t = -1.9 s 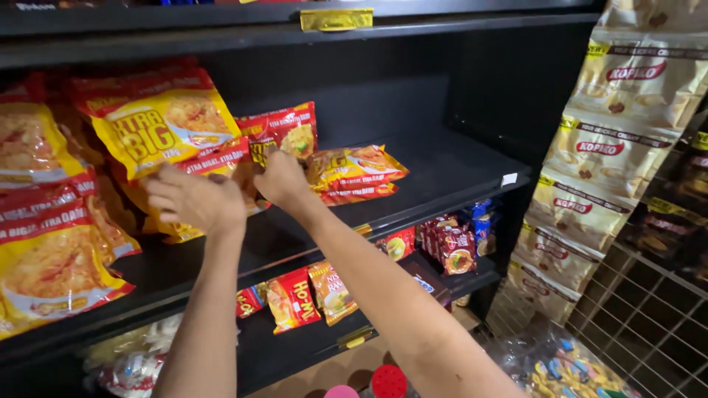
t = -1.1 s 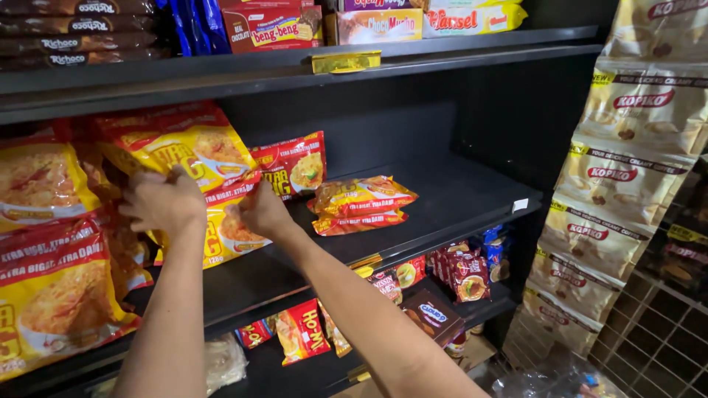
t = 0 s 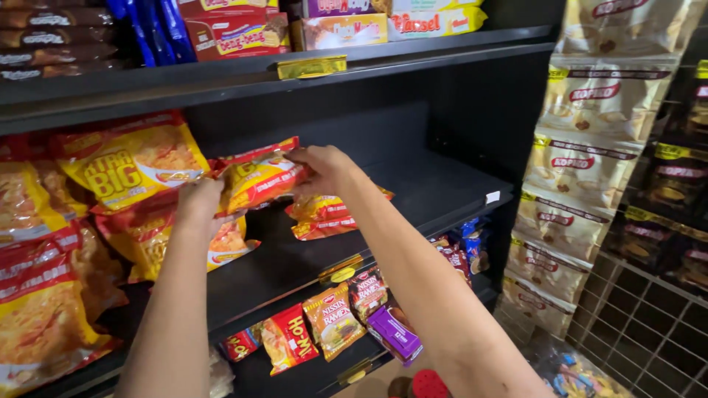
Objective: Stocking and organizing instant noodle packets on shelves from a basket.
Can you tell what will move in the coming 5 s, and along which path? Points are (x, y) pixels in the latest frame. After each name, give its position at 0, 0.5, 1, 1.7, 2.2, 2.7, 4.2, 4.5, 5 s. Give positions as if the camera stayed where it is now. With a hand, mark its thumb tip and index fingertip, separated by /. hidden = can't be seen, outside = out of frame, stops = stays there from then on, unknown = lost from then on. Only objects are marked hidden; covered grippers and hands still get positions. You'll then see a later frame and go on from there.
yellow Xtra Big noodle packet: (259, 177) (311, 181) (310, 183) (307, 184) (331, 180) (366, 181) outside outside hidden
yellow Xtra Big noodle packet: (133, 161) (133, 161) (133, 161) (179, 155) (312, 152) (364, 149) outside outside outside
left hand: (220, 179)/(221, 174) (223, 190)/(204, 173) (165, 182)/(99, 186) (163, 146)/(149, 143) (277, 161)/(276, 161) (341, 145)/(335, 146) outside outside outside
right hand: (285, 149)/(285, 159) (331, 150)/(336, 160) (328, 155)/(341, 160) (330, 156)/(341, 163) (364, 150)/(362, 147) (398, 134)/(387, 144) outside outside unknown

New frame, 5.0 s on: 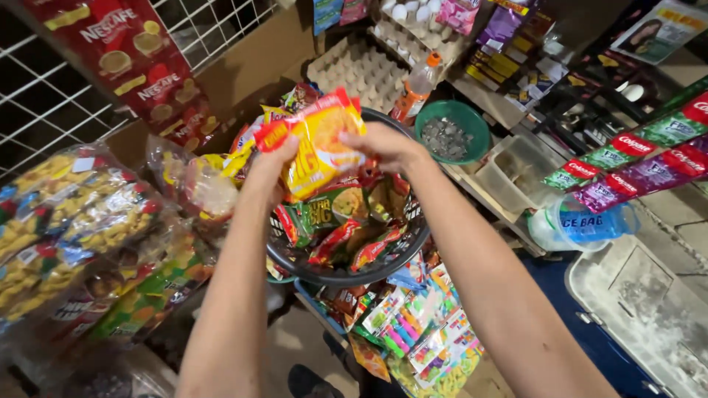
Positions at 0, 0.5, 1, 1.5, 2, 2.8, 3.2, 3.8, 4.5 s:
yellow Xtra Big noodle packet: (317, 144) (337, 205) (333, 223) (314, 271) stops
left hand: (295, 138)/(306, 138) (322, 208)/(319, 201) (317, 204)/(285, 194) (195, 213)/(149, 184) outside unknown
right hand: (338, 135)/(327, 134) (353, 206)/(346, 195) (347, 202)/(358, 179) (217, 202)/(229, 183) outside unknown

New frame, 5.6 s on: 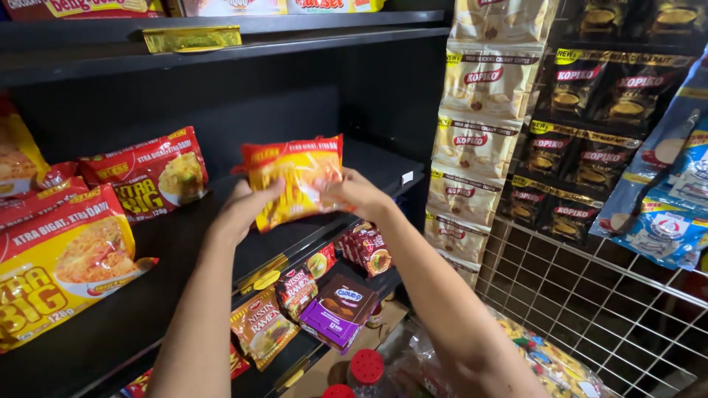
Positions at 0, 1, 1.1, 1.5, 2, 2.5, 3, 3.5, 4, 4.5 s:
pair of yellow Xtra Big noodle packets: (293, 179) (339, 169) (357, 171) (479, 228) outside outside outside outside outside outside
left hand: (283, 181)/(283, 176) (333, 177)/(330, 174) (348, 171)/(344, 172) (456, 217)/(453, 224) (638, 390)/(649, 385) outside outside outside outside outside
right hand: (315, 188)/(312, 186) (360, 173)/(352, 172) (378, 175)/(369, 173) (491, 231)/(481, 233) outside outside outside outside outside outside

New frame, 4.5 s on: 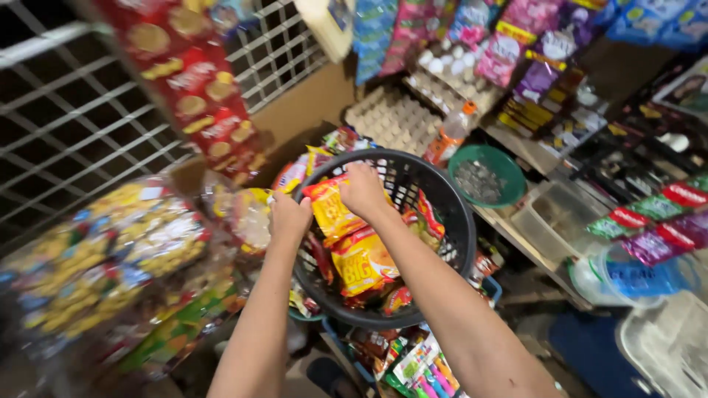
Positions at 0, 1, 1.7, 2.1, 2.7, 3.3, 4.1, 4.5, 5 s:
pair of yellow Xtra Big noodle packets: (337, 207) (292, 329) hidden hidden hidden hidden hidden hidden hidden

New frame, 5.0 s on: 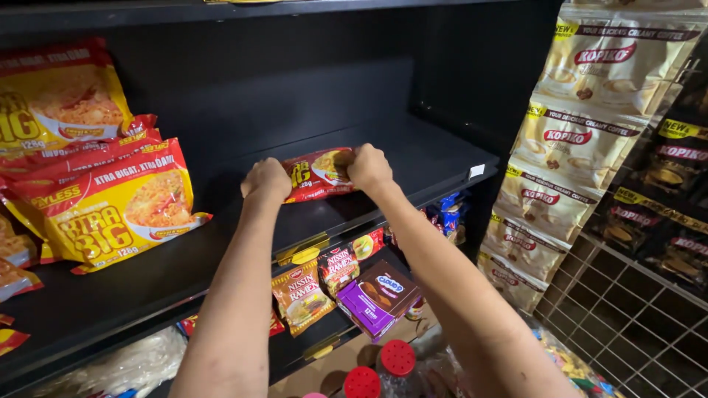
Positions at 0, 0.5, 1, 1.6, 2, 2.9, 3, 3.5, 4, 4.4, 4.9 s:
red Xtra Big noodle packet: (320, 175) (315, 173) (312, 184) (327, 191) stops
yellow Xtra Big noodle packet: (114, 210) (114, 210) (114, 210) (112, 205) (166, 183) (318, 171) (316, 163) (323, 166) (330, 161) (327, 159) (326, 166)
left hand: (278, 175)/(273, 171) (281, 183)/(274, 164) (271, 186)/(269, 173) (105, 190)/(26, 191) (140, 152)/(90, 167) (266, 137)/(265, 156) (268, 131)/(267, 150) (278, 141)/(265, 163) (287, 129)/(265, 151) (276, 146)/(260, 144) (287, 138)/(269, 160)
right hand: (355, 164)/(357, 159) (347, 160)/(361, 149) (344, 155)/(354, 142) (164, 216)/(174, 211) (207, 174)/(213, 181) (354, 171)/(340, 145) (345, 133)/(344, 143) (357, 133)/(368, 141) (367, 133)/(372, 127) (359, 136)/(365, 134) (347, 127)/(359, 156)

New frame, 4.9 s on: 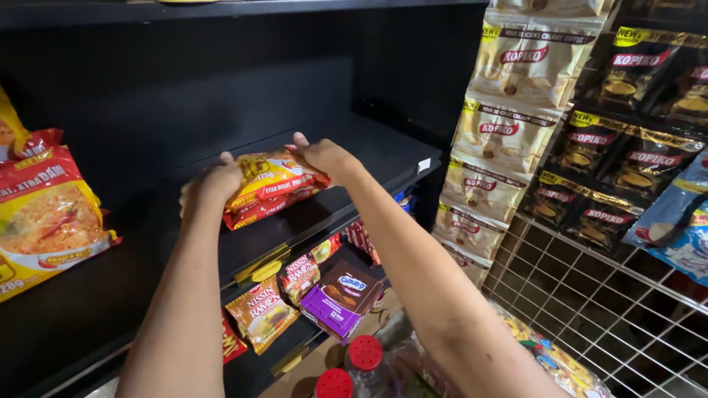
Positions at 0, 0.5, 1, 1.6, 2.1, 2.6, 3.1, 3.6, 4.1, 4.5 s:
red Xtra Big noodle packet: (277, 206) (318, 202) (483, 290) outside outside outside outside outside outside outside
yellow Xtra Big noodle packet: (271, 178) (325, 164) (499, 245) outside outside outside outside outside outside outside
left hand: (224, 150)/(206, 176) (297, 139)/(302, 152) (493, 205)/(500, 226) outside outside outside outside outside outside outside
right hand: (291, 134)/(307, 163) (349, 133)/(343, 155) (556, 228)/(526, 237) outside outside outside outside unknown

